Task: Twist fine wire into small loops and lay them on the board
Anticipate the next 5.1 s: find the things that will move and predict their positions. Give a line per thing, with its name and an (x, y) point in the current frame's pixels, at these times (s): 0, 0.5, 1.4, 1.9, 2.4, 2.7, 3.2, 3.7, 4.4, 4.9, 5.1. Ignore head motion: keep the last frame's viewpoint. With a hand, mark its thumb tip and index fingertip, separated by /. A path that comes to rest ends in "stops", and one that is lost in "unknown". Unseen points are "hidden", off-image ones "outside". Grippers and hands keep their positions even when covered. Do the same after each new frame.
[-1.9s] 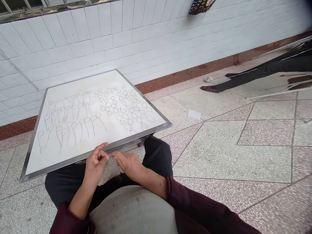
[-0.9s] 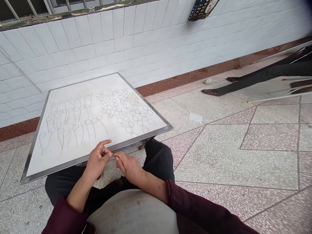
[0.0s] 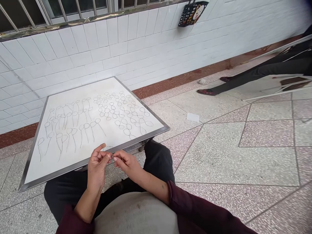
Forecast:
left hand: (110, 153)/(105, 144) (112, 153)/(107, 144) (117, 157)/(110, 146) (112, 156)/(108, 147) (111, 155)/(106, 146) (109, 154)/(105, 147) (110, 154)/(105, 146) (108, 153)/(105, 146) stops

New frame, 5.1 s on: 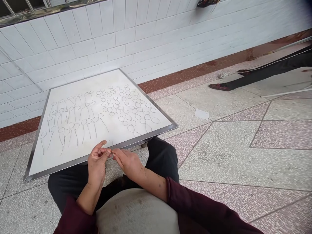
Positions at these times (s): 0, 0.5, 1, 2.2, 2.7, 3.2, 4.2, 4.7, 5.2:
fine looped wire: (110, 148) (111, 148) (100, 147) (107, 152) (108, 151) (110, 157) (107, 157) (108, 158) (109, 171)
left hand: (110, 148)/(105, 141) (111, 148)/(106, 140) (100, 147)/(95, 140) (107, 155)/(102, 141) (107, 154)/(103, 144) (111, 160)/(111, 152) (108, 161)/(106, 148) (111, 164)/(108, 151) (112, 171)/(109, 159)
right hand: (114, 154)/(113, 155) (115, 154)/(113, 155) (116, 158)/(115, 161) (109, 151)/(109, 151) (109, 154)/(107, 151) (110, 153)/(109, 152) (107, 156)/(109, 157) (109, 155)/(110, 154) (112, 149)/(113, 150)

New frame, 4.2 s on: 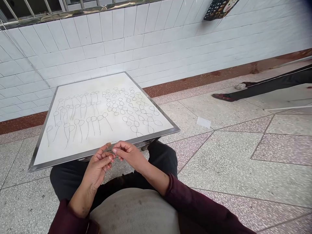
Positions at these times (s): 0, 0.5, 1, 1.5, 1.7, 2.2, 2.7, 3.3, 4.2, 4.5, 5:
fine looped wire: (112, 151) (113, 153) (113, 165) (111, 170) (109, 169) (58, 155) (59, 145) (58, 144) (59, 146) (59, 145) (59, 141)
left hand: (113, 155)/(111, 144) (116, 158)/(113, 147) (116, 165)/(113, 154) (115, 170)/(112, 159) (112, 168)/(109, 158) (60, 154)/(55, 150) (61, 148)/(57, 144) (58, 149)/(57, 143) (59, 150)/(55, 145) (58, 151)/(55, 145) (56, 150)/(53, 142)
right hand: (113, 149)/(114, 152) (114, 149)/(115, 149) (117, 145)/(118, 146) (115, 146)/(117, 148) (112, 144)/(114, 146) (107, 151)/(106, 152) (109, 151)/(109, 152) (110, 151)/(110, 153) (128, 167)/(128, 167) stops

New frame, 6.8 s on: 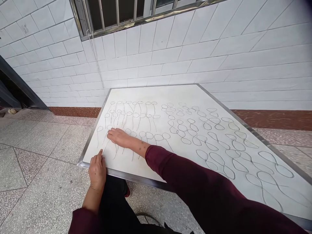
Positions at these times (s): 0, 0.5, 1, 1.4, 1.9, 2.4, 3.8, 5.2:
fine looped wire: (229, 187) (229, 187) (229, 187) (229, 187) (229, 187) (229, 187) (230, 190) (246, 204)
left hand: (103, 158)/(102, 149) (100, 151)/(99, 143) (103, 151)/(105, 145) (104, 150)/(106, 144) (105, 149)/(105, 143) (116, 176)/(116, 167) (170, 183)/(167, 174) (278, 218)/(244, 186)
right hand: (112, 137)/(111, 141) (111, 135)/(110, 140) (107, 137)/(108, 139) (112, 135)/(111, 138) (162, 230)/outside outside (243, 195)/(241, 196) (281, 227)/(257, 212)

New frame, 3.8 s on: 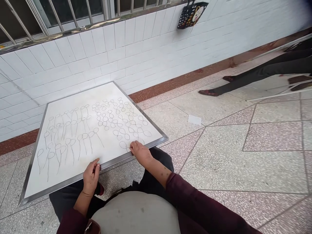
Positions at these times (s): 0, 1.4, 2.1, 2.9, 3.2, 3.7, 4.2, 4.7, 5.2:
fine looped wire: (129, 148) (110, 157) (107, 166) (104, 167) (107, 170) (109, 170) (111, 188) (110, 183) (106, 176)
left hand: (98, 165)/(99, 159) (108, 159)/(107, 150) (101, 165)/(103, 155) (101, 167)/(99, 153) (106, 172)/(103, 155) (108, 179)/(107, 161) (109, 201)/(116, 178) (109, 190)/(112, 164) (95, 170)/(99, 160)
right hand: (131, 147)/(132, 148) (117, 160)/(112, 159) (114, 172)/(106, 169) (111, 175)/(104, 172) (108, 170)/(106, 164) (121, 174)/(107, 165) (121, 186)/(111, 190) (121, 180)/(111, 182) (110, 186)/(109, 187)

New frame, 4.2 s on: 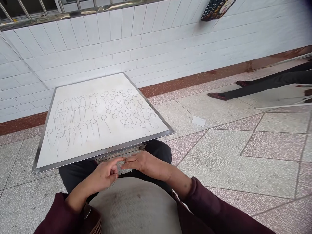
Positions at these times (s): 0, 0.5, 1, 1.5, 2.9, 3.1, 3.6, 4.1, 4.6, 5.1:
fine looped wire: (120, 166) (120, 161) (116, 155) (116, 155) (117, 149) (116, 149) (116, 151) (117, 154) stops
left hand: (119, 175)/(125, 158) (120, 166)/(123, 146) (108, 148)/(110, 141) (114, 150)/(110, 140) (114, 151)/(109, 140) (112, 150)/(107, 140) (113, 149)/(109, 140) (116, 155)/(113, 143) (117, 155)/(114, 144) (116, 155)/(111, 144)
right hand: (131, 164)/(121, 167) (131, 159)/(122, 160) (121, 163)/(119, 165) (120, 158)/(118, 164) (118, 147)/(119, 149) (118, 147)/(119, 147) (116, 150)/(118, 146) (117, 150)/(118, 153) (116, 149)/(116, 152) (118, 149)/(114, 149)

